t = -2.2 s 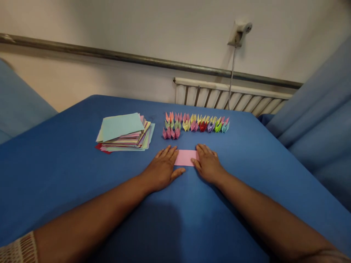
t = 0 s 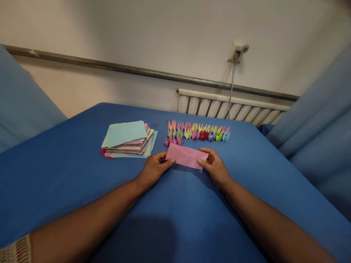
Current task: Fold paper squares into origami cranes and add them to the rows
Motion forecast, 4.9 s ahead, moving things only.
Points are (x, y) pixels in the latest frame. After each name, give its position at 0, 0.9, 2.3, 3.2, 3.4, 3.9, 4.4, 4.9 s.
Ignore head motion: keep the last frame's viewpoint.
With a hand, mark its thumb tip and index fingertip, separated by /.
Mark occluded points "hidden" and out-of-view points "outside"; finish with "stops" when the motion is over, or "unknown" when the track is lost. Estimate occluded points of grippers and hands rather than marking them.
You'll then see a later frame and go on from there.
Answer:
pink origami paper: (186, 157) (187, 160) (186, 160) (186, 170) (187, 170) (186, 169) (189, 164) (188, 174)
left hand: (178, 160)/(178, 158) (180, 166)/(180, 161) (179, 163)/(180, 159) (186, 175)/(183, 176) (186, 174)/(186, 172) (183, 172)/(183, 169) (187, 173)/(184, 164) (186, 170)/(183, 174)
right hand: (198, 160)/(198, 151) (195, 166)/(193, 159) (197, 162)/(194, 164) (188, 173)/(192, 174) (187, 174)/(188, 176) (189, 183)/(181, 169) (189, 173)/(185, 168) (192, 166)/(194, 172)

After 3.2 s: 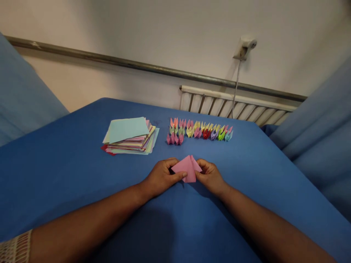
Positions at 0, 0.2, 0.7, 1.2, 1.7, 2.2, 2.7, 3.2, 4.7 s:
pink origami paper: (188, 168) (188, 169) (187, 168) (191, 163) (189, 173) (185, 167) (186, 169) (186, 166) (188, 157)
left hand: (187, 173)/(184, 174) (187, 173)/(187, 170) (184, 170)/(184, 167) (188, 171)/(186, 162) (187, 169)/(184, 172) (178, 157)/(176, 168) (180, 159)/(177, 170) (181, 161)/(180, 163) (185, 169)/(187, 160)
right hand: (189, 172)/(193, 172) (189, 172)/(189, 175) (190, 182)/(182, 168) (191, 172)/(186, 167) (193, 165)/(195, 170) (191, 167)/(191, 169) (190, 169)/(191, 171) (192, 166)/(190, 166) (193, 167)/(190, 161)

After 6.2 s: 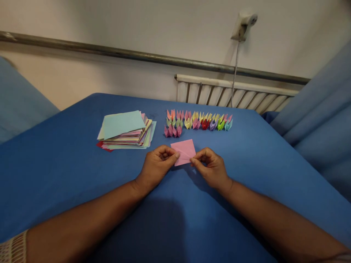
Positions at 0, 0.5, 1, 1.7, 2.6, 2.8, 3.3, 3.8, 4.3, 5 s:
pink origami paper: (184, 152) (184, 151) (185, 168) (191, 160) (187, 158) (187, 157) (188, 157) (188, 158) (188, 166) (189, 161)
left hand: (181, 155)/(175, 157) (183, 155)/(178, 151) (187, 165)/(187, 162) (187, 165)/(187, 157) (184, 162)/(187, 160) (184, 162)/(187, 161) (187, 167)/(187, 163) (187, 168)/(186, 161) (183, 170)/(186, 164) (181, 155)/(178, 163)
right hand: (192, 160)/(195, 161) (192, 159)/(196, 159) (190, 163)/(193, 153) (194, 155)/(197, 144) (191, 163)/(190, 158) (190, 169)/(186, 163) (191, 160)/(193, 161) (191, 159)/(197, 157) (187, 166)/(192, 167) (189, 161)/(190, 164)

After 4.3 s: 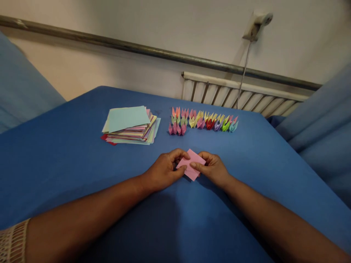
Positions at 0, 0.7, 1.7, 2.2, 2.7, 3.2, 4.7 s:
pink origami paper: (191, 164) (193, 159) (192, 158) (194, 153) (192, 150) (192, 148) (188, 157)
left hand: (186, 168)/(189, 162) (186, 153)/(182, 161) (191, 161)/(186, 158) (189, 167)/(195, 159) (189, 166)/(190, 153) (189, 159)/(188, 161) (190, 159)/(185, 150)
right hand: (191, 165)/(195, 165) (193, 159)/(193, 163) (190, 163)/(188, 166) (193, 159)/(192, 160) (195, 163)/(193, 155) (195, 162)/(194, 164) (188, 166)/(189, 167)

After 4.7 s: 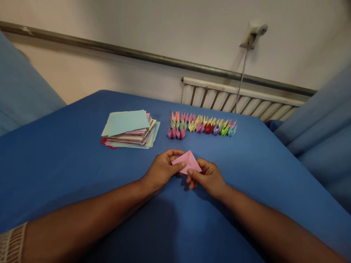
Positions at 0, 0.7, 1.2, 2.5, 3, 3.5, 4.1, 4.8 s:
left hand: (189, 164)/(184, 155) (186, 160)/(183, 153) (189, 166)/(184, 156) (188, 164)/(184, 157) (190, 170)/(186, 162) (188, 166)/(187, 164) (186, 161)/(184, 160) (185, 157)/(185, 165)
right hand: (187, 171)/(189, 172) (192, 164)/(191, 165) (188, 165)/(188, 168) (196, 157)/(193, 160) (192, 163)/(196, 169) (196, 156)/(199, 165) (187, 173)/(189, 165) (191, 168)/(192, 162)

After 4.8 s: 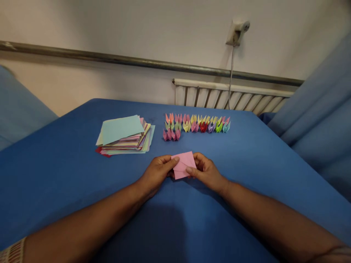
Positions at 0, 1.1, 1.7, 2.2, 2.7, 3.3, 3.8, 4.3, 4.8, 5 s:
pink origami paper: (184, 164) (183, 158) (182, 157) (186, 160) (189, 163) (183, 165) (184, 168) (184, 165) stops
left hand: (181, 158)/(182, 166) (181, 161)/(179, 152) (180, 160)/(177, 150) (183, 163)/(181, 152) (192, 179)/(187, 160) (179, 163)/(178, 165) (179, 163)/(180, 165) (177, 159)/(175, 159) (178, 159)/(173, 154) (175, 157)/(171, 152)
right hand: (187, 168)/(188, 163) (197, 154)/(192, 162) (191, 160)/(190, 161) (191, 161)/(189, 161) (186, 165)/(191, 165) (190, 166)/(190, 162) (192, 166)/(187, 152) (192, 166)/(183, 161) (190, 168)/(186, 165) (191, 168)/(186, 168)

